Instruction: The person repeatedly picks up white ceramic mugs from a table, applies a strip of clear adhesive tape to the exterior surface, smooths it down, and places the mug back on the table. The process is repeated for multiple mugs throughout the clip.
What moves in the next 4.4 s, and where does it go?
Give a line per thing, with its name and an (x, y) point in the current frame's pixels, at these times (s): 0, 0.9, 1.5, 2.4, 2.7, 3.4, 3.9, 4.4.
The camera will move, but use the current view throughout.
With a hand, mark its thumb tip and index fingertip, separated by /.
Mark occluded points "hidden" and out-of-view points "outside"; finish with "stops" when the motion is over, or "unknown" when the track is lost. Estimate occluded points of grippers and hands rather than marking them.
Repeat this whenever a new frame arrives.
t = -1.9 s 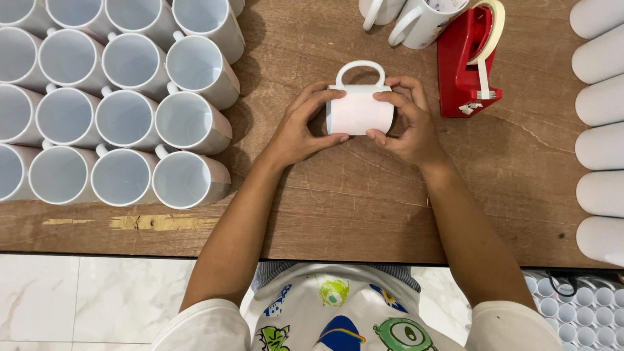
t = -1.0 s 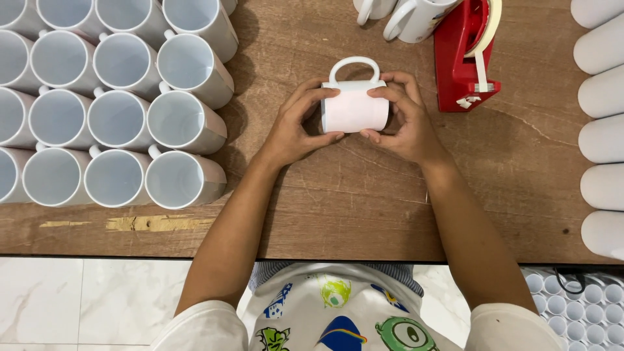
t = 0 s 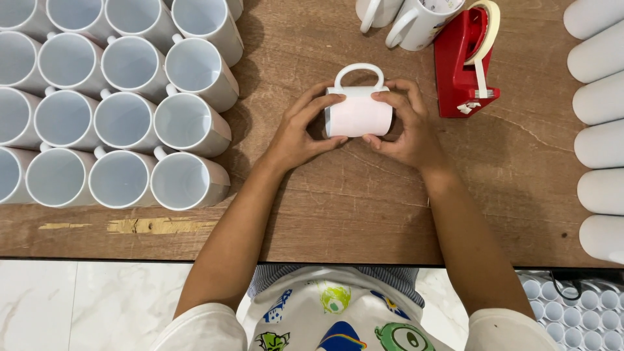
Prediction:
short strip of tape: hidden hidden (482, 77) (484, 74) (487, 77) (482, 101) (482, 97) (531, 95)
right hand: (363, 138)/(375, 97) (363, 136)/(375, 95) (491, 78)/(499, 74) (487, 87)/(485, 102) (491, 91)/(493, 108) (480, 104)/(479, 106) (480, 104)/(483, 105) (521, 100)/(525, 102)

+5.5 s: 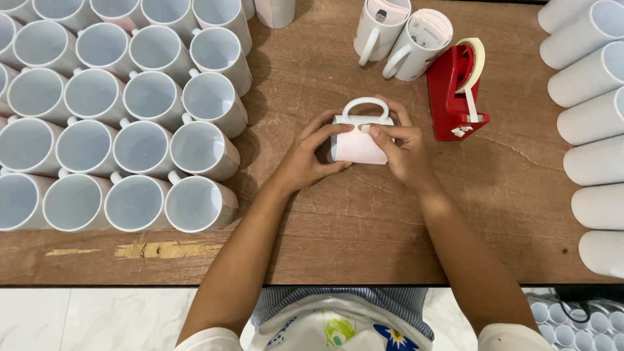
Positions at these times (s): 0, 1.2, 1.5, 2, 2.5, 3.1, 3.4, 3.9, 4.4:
left hand: (353, 163)/(354, 127) (351, 166)/(355, 131) (351, 165)/(355, 130) (351, 164)/(354, 127) (353, 163)/(354, 125) (351, 164)/(354, 128) (353, 163)/(355, 126) (355, 153)/(348, 112) (356, 152)/(349, 112)
right hand: (371, 134)/(364, 126) (368, 136)/(368, 113) (379, 140)/(378, 120) (378, 155)/(379, 126) (374, 160)/(384, 118) (360, 160)/(371, 114) (363, 158)/(371, 114) (493, 105)/(491, 103) (488, 104)/(480, 110)

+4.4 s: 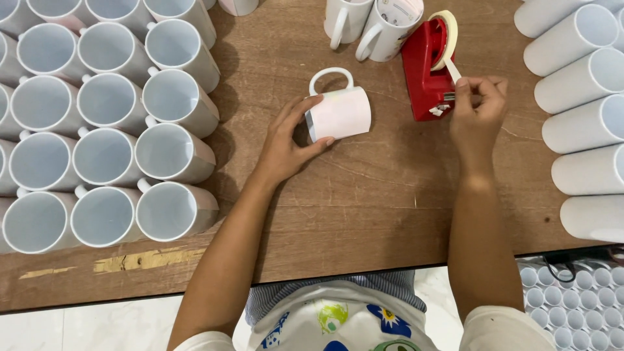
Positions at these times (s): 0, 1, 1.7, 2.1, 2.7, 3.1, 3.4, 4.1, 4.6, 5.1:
short strip of tape: (453, 72) (449, 102) (448, 103) (455, 110) (434, 103) (379, 128) (352, 138) (343, 136) (341, 135) hidden
right hand: (462, 80)/(455, 87) (448, 104)/(465, 81) (446, 108)/(472, 71) (465, 118)/(474, 72) (430, 105)/(427, 101) (381, 122)/(380, 120) (352, 140)/(358, 130) (344, 134)/(374, 125) (343, 135)/(374, 123) (346, 139)/(375, 116)

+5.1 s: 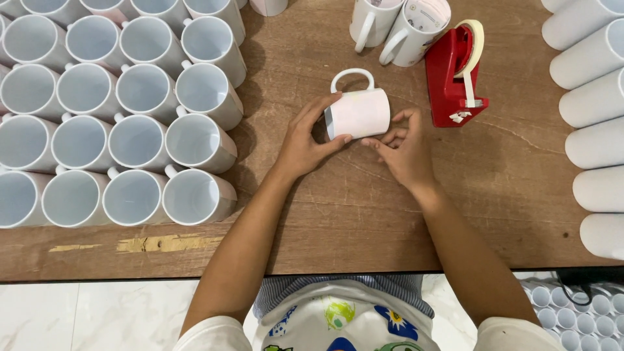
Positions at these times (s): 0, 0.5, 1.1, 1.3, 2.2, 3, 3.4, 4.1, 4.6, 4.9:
white ceramic mug: (357, 112) (356, 112) (365, 137) (356, 138) (353, 134) stops
pale pink printed transfer paper: hidden hidden hidden hidden (422, 13) (428, 11) outside (357, 121) (357, 127) (357, 128)
left hand: (351, 139)/(340, 95) (345, 135)/(334, 104) (344, 146)/(331, 118) (329, 126)/(320, 103) (345, 128)/(328, 106) (351, 135)/(327, 107) (343, 128)/(328, 108) (337, 123)/(340, 110) (343, 129)/(338, 110) (339, 128)/(325, 111)
right hand: (366, 140)/(397, 118) (368, 138)/(379, 128) (375, 155)/(397, 124) (368, 141)/(386, 119) (422, 24)/(435, 9) (434, 16)/(441, 12) outside (340, 158)/(342, 134) (365, 145)/(365, 111) (364, 146)/(366, 110)

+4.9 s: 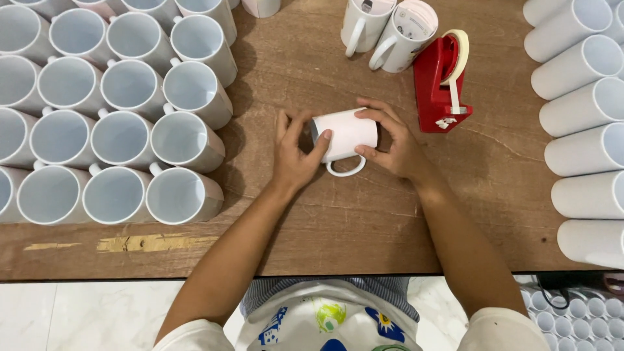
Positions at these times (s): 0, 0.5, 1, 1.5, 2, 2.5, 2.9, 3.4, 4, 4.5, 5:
short strip of tape: hidden hidden hidden hidden hidden hidden hidden (455, 101) (460, 89) (458, 108) (457, 116)
left hand: (328, 132)/(315, 114) (343, 154)/(330, 116) stops
right hand: (353, 151)/(355, 115) (352, 154)/(354, 117) (352, 155)/(355, 116) (352, 155)/(355, 114) (352, 155)/(356, 115) (351, 156)/(356, 114) (351, 158)/(357, 112) (464, 93)/(465, 101) (461, 97)/(458, 102) (454, 118)/(456, 114) (455, 120)/(455, 121)

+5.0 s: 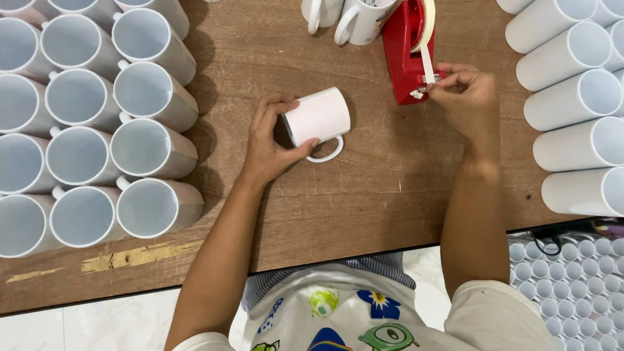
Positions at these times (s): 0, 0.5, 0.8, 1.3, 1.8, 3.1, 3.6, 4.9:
short strip of tape: (431, 83) (430, 84) (429, 84) (430, 84) (451, 77) (309, 94) (310, 94) (311, 103)
right hand: (429, 87)/(429, 89) (430, 88)/(430, 90) (429, 87)/(431, 91) (432, 92)/(434, 85) (451, 82)/(449, 81) (310, 99)/(309, 96) (311, 103)/(310, 95) (322, 92)/(305, 95)

